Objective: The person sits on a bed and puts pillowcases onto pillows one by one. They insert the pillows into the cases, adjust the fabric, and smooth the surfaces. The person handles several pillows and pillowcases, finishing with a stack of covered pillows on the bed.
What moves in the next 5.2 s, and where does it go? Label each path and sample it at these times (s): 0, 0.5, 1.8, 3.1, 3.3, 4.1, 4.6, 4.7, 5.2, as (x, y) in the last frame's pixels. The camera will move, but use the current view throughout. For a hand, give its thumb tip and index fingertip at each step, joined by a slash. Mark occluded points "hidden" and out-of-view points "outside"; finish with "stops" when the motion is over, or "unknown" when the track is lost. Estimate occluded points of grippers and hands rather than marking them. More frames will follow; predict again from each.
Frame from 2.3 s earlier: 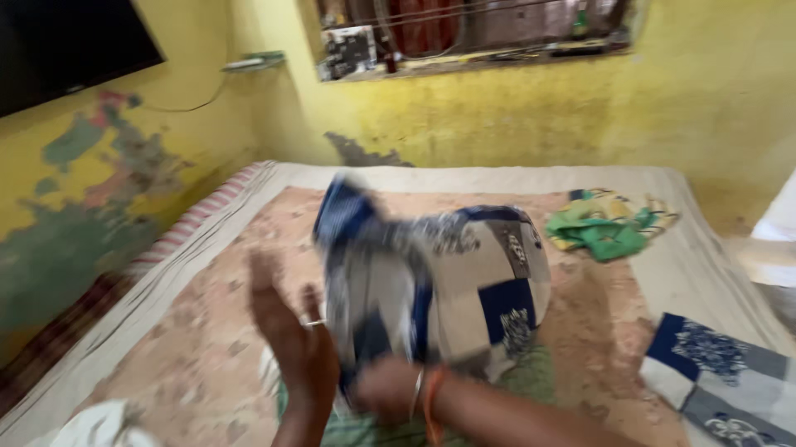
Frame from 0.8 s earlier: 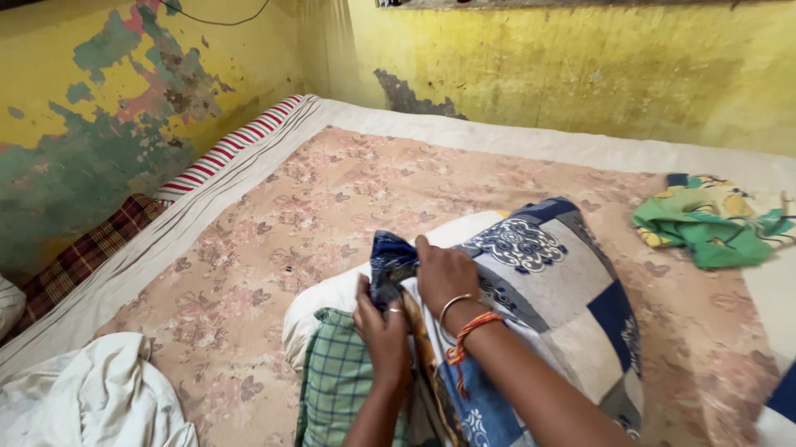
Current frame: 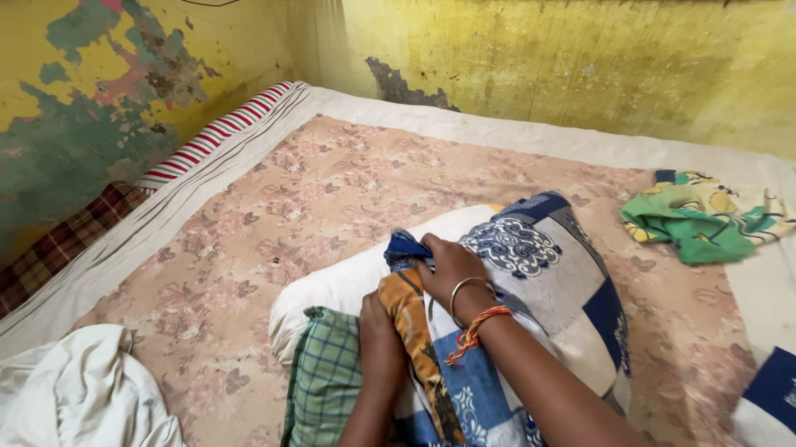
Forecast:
blue and grey patchwork pillowcase: (535, 304) (533, 319) (458, 347) (481, 356) (470, 324) (476, 329) (477, 362) (477, 369) (477, 373)
orange and black floral pillow: (417, 341) (419, 339) (301, 393) (323, 355) (319, 354) (309, 355) (314, 400) (316, 400) (333, 385)
left hand: (391, 324)/(385, 296) (457, 417)/(429, 394) (235, 390)/(234, 386) (326, 429)/(283, 390) (312, 336)/(286, 301) (313, 384)/(273, 337) (271, 292)/(251, 306) (252, 299)/(260, 310) (242, 299)/(244, 292)
right hand: (408, 266)/(422, 252) (466, 403)/(479, 326) (379, 387)/(377, 341) (391, 250)/(393, 262) (331, 276)/(366, 273) (359, 266)/(374, 256) (355, 270)/(367, 255) (361, 269)/(374, 257) (449, 238)/(465, 228)

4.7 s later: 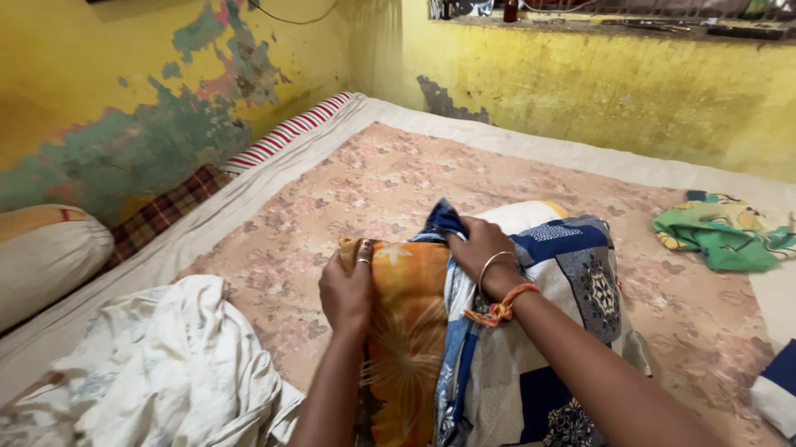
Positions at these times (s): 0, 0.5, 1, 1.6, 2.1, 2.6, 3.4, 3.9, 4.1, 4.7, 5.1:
blue and grey patchwork pillowcase: (537, 323) (528, 337) (546, 325) (560, 318) (535, 290) (547, 310) (560, 296) (564, 301) (578, 312) (570, 344) (575, 358)
orange and black floral pillow: (404, 335) (416, 326) (394, 316) (403, 274) (436, 278) (414, 323) (422, 303) (427, 324) (415, 344) (434, 369) (440, 366)
left hand: (366, 247)/(362, 262) (369, 242)/(363, 240) (410, 373)/(384, 330) (425, 313)/(423, 281) (412, 311)/(418, 258) (428, 404)/(406, 334) (472, 316)/(447, 275) (473, 305)/(455, 267) (462, 261)/(444, 253) (501, 302)/(466, 284) (493, 309)/(462, 275)
right hand: (448, 236)/(454, 231) (514, 224)/(526, 218) (425, 383)/(423, 312) (444, 320)/(460, 258) (523, 288)/(526, 270) (479, 323)/(506, 286) (448, 237)/(463, 219) (461, 241)/(470, 226) (465, 261)/(470, 247) (530, 238)/(552, 230) (537, 249)/(561, 228)

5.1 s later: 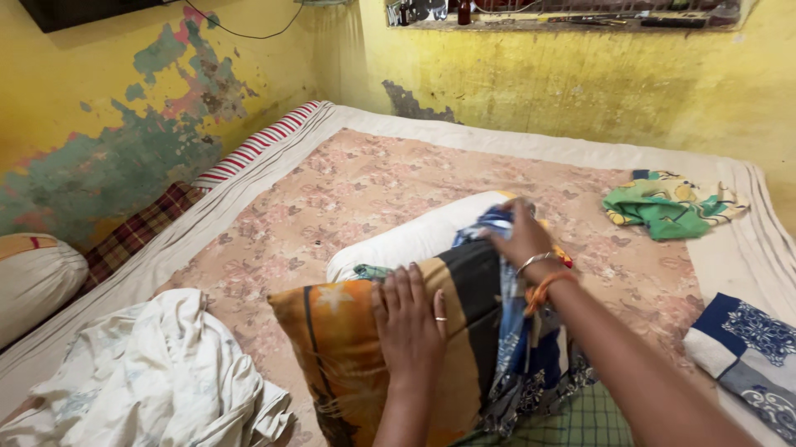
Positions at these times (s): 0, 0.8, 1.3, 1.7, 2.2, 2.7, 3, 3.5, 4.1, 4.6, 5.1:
blue and grey patchwork pillowcase: (529, 329) (509, 315) (513, 297) (516, 285) (504, 256) (506, 241) (497, 248) (501, 241) (503, 239) (463, 210) (461, 218)
orange and black floral pillow: (398, 348) (410, 250) (407, 297) (391, 313) (392, 251) (413, 235) (413, 246) (440, 266) (436, 265) (422, 259) (419, 265)
left hand: (442, 291)/(412, 263) (438, 250)/(423, 228) (432, 273)/(411, 242) (429, 360)/(440, 316) (413, 275)/(411, 227) (401, 258)/(425, 218) (400, 270)/(413, 227) (394, 305)/(411, 265) (439, 248)/(420, 224) (444, 291)/(433, 256) (446, 296)/(440, 263)
right hand: (487, 233)/(508, 212) (502, 242)/(500, 231) (446, 358)/(495, 320) (475, 316)/(476, 288) (431, 264)/(461, 221) (507, 245)/(493, 227) (480, 302)/(508, 253) (542, 298)/(552, 286) (453, 253)/(472, 205) (477, 225)/(491, 204) (467, 222)/(490, 235)

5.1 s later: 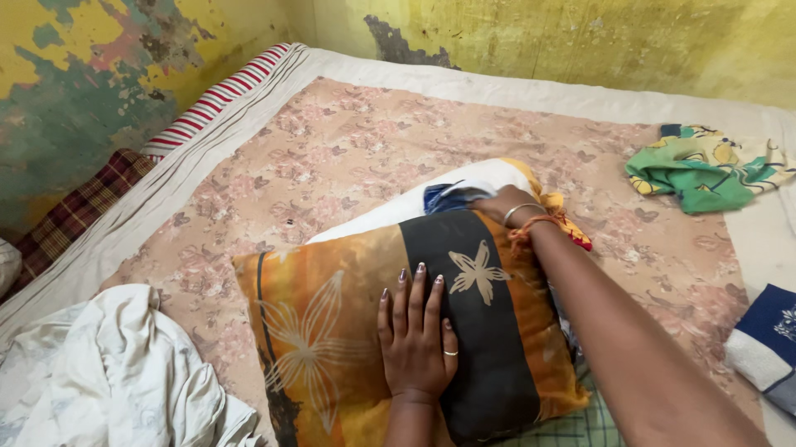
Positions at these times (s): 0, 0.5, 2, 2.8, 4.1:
blue and grey patchwork pillowcase: (463, 199) (567, 256) (466, 277) (453, 307) (387, 7)
orange and black floral pillow: (404, 335) (416, 345) (427, 355) stops
left hand: (445, 320)/(438, 277) (447, 327)/(441, 285) (345, 275)/(340, 272) (350, 127)/(386, 113) outside
right hand: (471, 204)/(497, 218) (557, 208)/(559, 229) (578, 132)/(578, 136) (518, 298)/(502, 240) outside

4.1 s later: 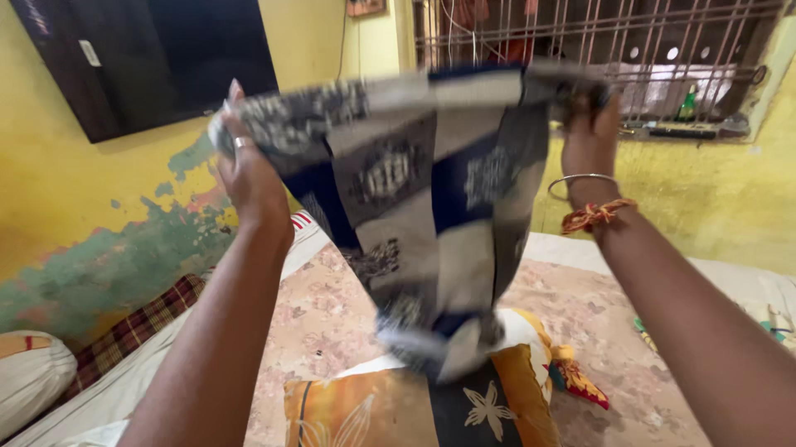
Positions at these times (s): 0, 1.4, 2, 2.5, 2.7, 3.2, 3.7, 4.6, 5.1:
blue and grey patchwork pillowcase: (423, 205) (457, 409) (441, 387) (433, 284) (436, 299) (442, 417) (434, 363) (460, 303) (500, 371)
left hand: (227, 118)/(237, 97) (288, 394)/(310, 386) (328, 411)/(304, 415) (294, 247)/(293, 254) (286, 326)/(266, 303) (301, 380)/(301, 394) (396, 424)/(375, 355) (302, 255)/(306, 257) (481, 283)/(478, 280)
right hand: (580, 94)/(578, 89) (609, 352)/(616, 358) (560, 392)/(567, 401) (590, 233)/(601, 231) (595, 298)/(597, 303) (577, 384)/(596, 396) (504, 397)/(521, 342) (614, 219)/(605, 211) (526, 288)/(517, 283)

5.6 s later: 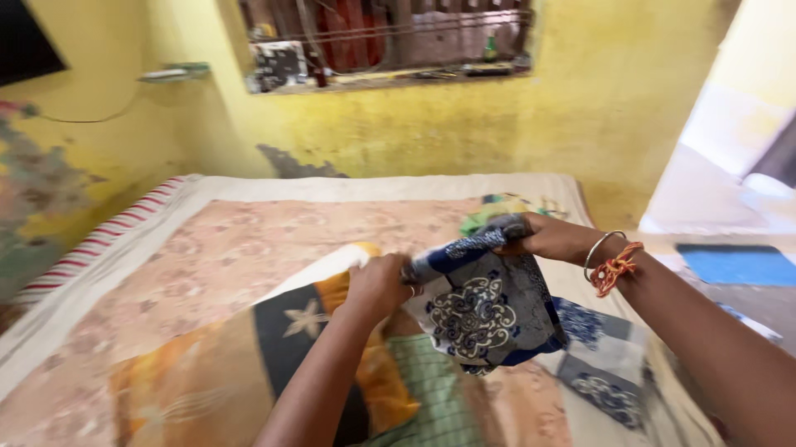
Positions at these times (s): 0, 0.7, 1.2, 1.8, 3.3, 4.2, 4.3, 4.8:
blue and grey patchwork pillowcase: (485, 298) (609, 354) (597, 359) (590, 342) stops
green and yellow pillowcase: (504, 211) (504, 211) (504, 211) (504, 211) (504, 211) (509, 243) (498, 257) (396, 255)
left hand: (417, 296)/(408, 271) (544, 412)/(554, 384) (491, 396)/(486, 352) (286, 389)/(250, 345) (434, 326)/(421, 294) (468, 322)/(459, 289) (462, 323)/(449, 289) (349, 258)/(338, 246)
right hand: (500, 254)/(488, 245) (625, 433)/(629, 385) (579, 426)/(588, 382) (324, 384)/(342, 330) (454, 323)/(458, 300) (504, 299)/(505, 283) (477, 295)/(472, 296) (407, 156)/(416, 155)

